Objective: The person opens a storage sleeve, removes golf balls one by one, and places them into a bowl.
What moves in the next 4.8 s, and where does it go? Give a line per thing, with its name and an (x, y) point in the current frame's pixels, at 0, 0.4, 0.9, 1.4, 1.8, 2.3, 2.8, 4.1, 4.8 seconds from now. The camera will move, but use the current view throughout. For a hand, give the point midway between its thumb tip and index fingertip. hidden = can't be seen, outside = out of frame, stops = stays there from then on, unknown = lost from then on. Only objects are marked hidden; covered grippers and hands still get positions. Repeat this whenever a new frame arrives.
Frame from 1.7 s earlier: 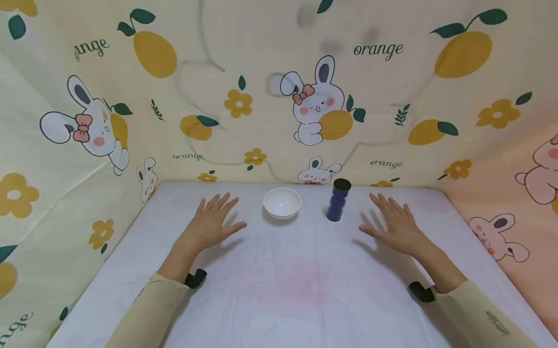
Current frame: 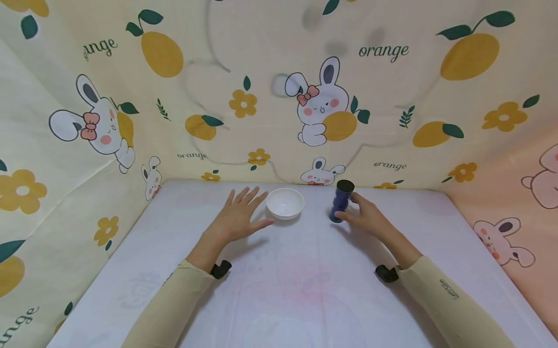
clear plastic tube: (341, 202) (338, 202) (333, 204) (328, 203) (324, 207) (319, 213) (315, 221) stops
black tube cap: (345, 186) (340, 186) (330, 188) (315, 191) (307, 198) (300, 206) (293, 215) stops
blue golf ball: (343, 194) (339, 195) (331, 197) (321, 198) (314, 203) (308, 210) (303, 218) stops
blue golf ball: (340, 204) (338, 204) (334, 205) (330, 205) (326, 209) (321, 215) (317, 223) stops
blue golf ball: (337, 214) (336, 214) (336, 216) (339, 211) (338, 216) (334, 221) stops
right hand: (347, 202) (341, 203) (337, 203) (331, 206) (326, 211) (322, 217) (317, 224) stops

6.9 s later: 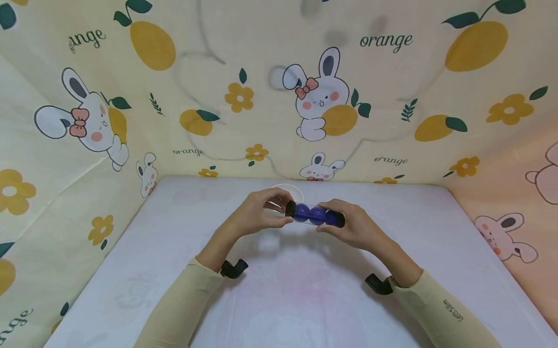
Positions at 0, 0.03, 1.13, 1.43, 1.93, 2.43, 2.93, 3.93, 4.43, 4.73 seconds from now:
black tube cap: (290, 209) (290, 209) (275, 209) (272, 215) (268, 228) (264, 237) (259, 240) stops
left hand: (298, 212) (297, 212) (281, 211) (277, 216) (274, 228) (271, 238) (264, 239) (292, 212) (301, 214) (300, 215)

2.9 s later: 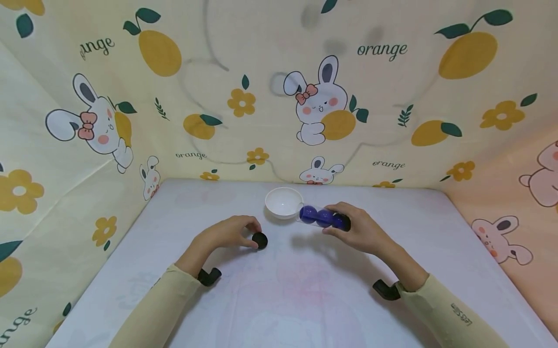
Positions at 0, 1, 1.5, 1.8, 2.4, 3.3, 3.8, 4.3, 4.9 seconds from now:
blue golf ball: (308, 215) (305, 218) (302, 219) (302, 219) (303, 219) (302, 217) (297, 216) (295, 217) (290, 211)
left hand: (264, 240) (292, 213) (300, 215) (300, 216) (300, 218) (301, 217) (300, 217) (299, 218) (296, 212)

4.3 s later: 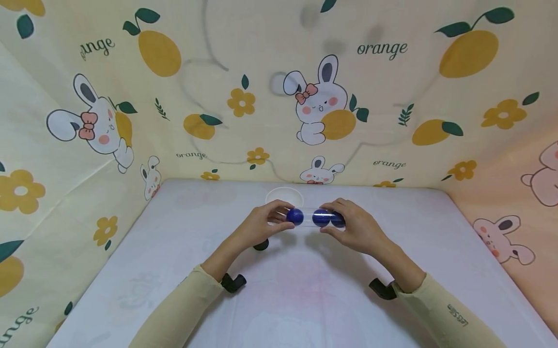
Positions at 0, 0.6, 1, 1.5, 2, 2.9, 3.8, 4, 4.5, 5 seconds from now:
blue golf ball: (295, 217) (290, 211) (286, 205) (284, 204) (282, 206) (284, 199) stops
left hand: (299, 218) (296, 212) (291, 206) (289, 205) (289, 206) (294, 213) (302, 217) stops

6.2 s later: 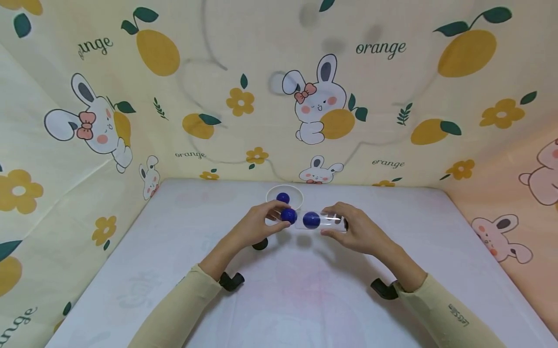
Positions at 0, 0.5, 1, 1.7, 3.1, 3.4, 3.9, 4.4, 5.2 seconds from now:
blue golf ball: (289, 216) (283, 209) (280, 205) stops
blue golf ball: (311, 220) (312, 220) (311, 220) (312, 221) (311, 220) (309, 220) (308, 221) (301, 220) (294, 220)
left hand: (296, 217) (289, 210) (287, 206) (286, 204) (292, 215) (297, 217) stops

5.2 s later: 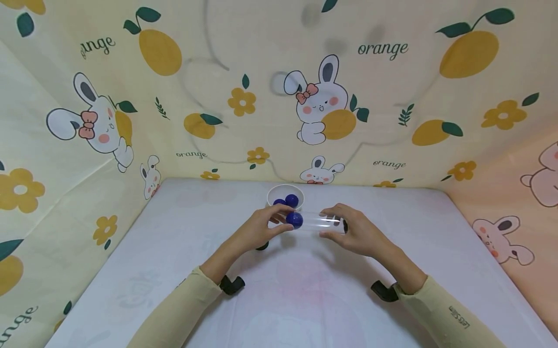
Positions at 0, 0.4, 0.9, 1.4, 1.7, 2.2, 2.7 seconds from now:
blue golf ball: (295, 220) (293, 217) (288, 211) (288, 205) stops
left hand: (299, 220) (298, 218) (294, 212) (295, 206) (295, 205) (294, 203) (290, 201)

